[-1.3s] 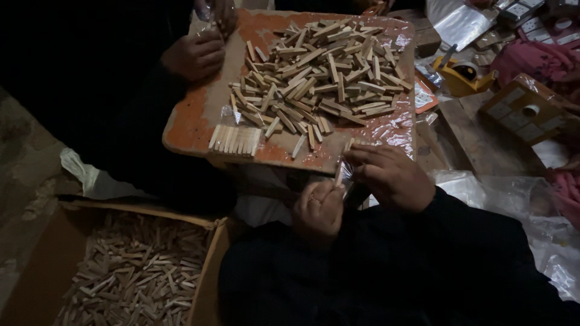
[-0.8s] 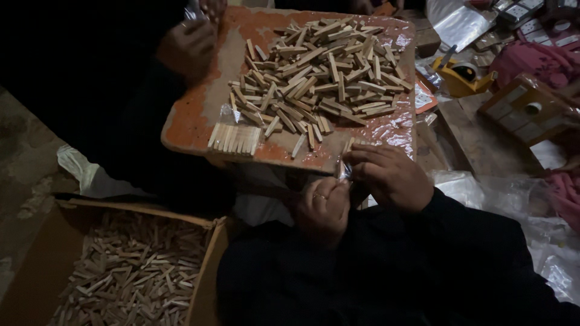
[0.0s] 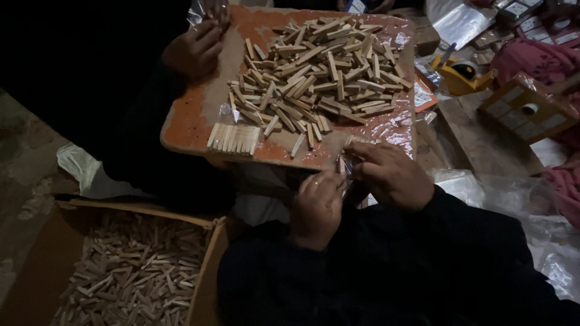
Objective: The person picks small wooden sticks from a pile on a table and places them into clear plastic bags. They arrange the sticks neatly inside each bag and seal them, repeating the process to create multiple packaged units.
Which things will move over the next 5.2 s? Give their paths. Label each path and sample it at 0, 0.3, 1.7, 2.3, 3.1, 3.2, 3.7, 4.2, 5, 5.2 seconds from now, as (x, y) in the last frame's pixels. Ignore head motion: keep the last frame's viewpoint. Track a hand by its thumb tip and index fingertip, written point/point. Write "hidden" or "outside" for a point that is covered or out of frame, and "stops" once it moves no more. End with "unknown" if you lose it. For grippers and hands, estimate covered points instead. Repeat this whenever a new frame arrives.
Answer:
clear plastic bag of wooden sticks: (360, 157) (363, 157) (364, 157) (365, 157) (367, 159) (366, 160) (364, 157) (364, 156) (369, 155) (373, 154)
small wooden stick: (342, 167) (344, 169) (343, 165) (344, 164) (347, 166) (347, 166) (347, 161) (348, 159) (353, 152) (353, 150)
left hand: (339, 185)/(341, 175) (344, 184)/(341, 169) (340, 177)/(339, 177) (345, 181)/(339, 175) (342, 179)/(338, 174) (341, 180)/(338, 174) (341, 179)/(337, 174) (344, 178)/(339, 174) (348, 180)/(341, 176) (337, 166)/(334, 169)
right hand: (359, 178)/(357, 172) (359, 177)/(354, 166) (361, 181)/(365, 171) (360, 176)/(360, 160) (351, 185)/(357, 157) (351, 184)/(359, 161) (350, 181)/(360, 166) (348, 175)/(353, 152) (358, 177)/(361, 151) (394, 155)/(397, 135)

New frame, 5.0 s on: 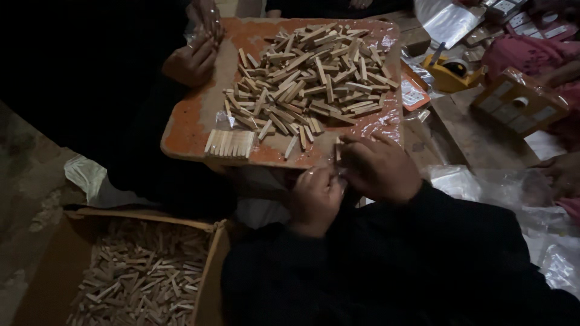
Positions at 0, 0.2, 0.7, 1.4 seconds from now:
clear plastic bag of wooden sticks: (354, 152) (359, 151) (366, 151) (368, 145)
left hand: (337, 177)/(331, 173) (325, 164)/(323, 167) (352, 167)/(335, 161) (359, 155)/(352, 145)
right hand: (344, 172)/(345, 147) (377, 151)/(381, 132) (380, 164)/(380, 145) (384, 159)/(374, 139)

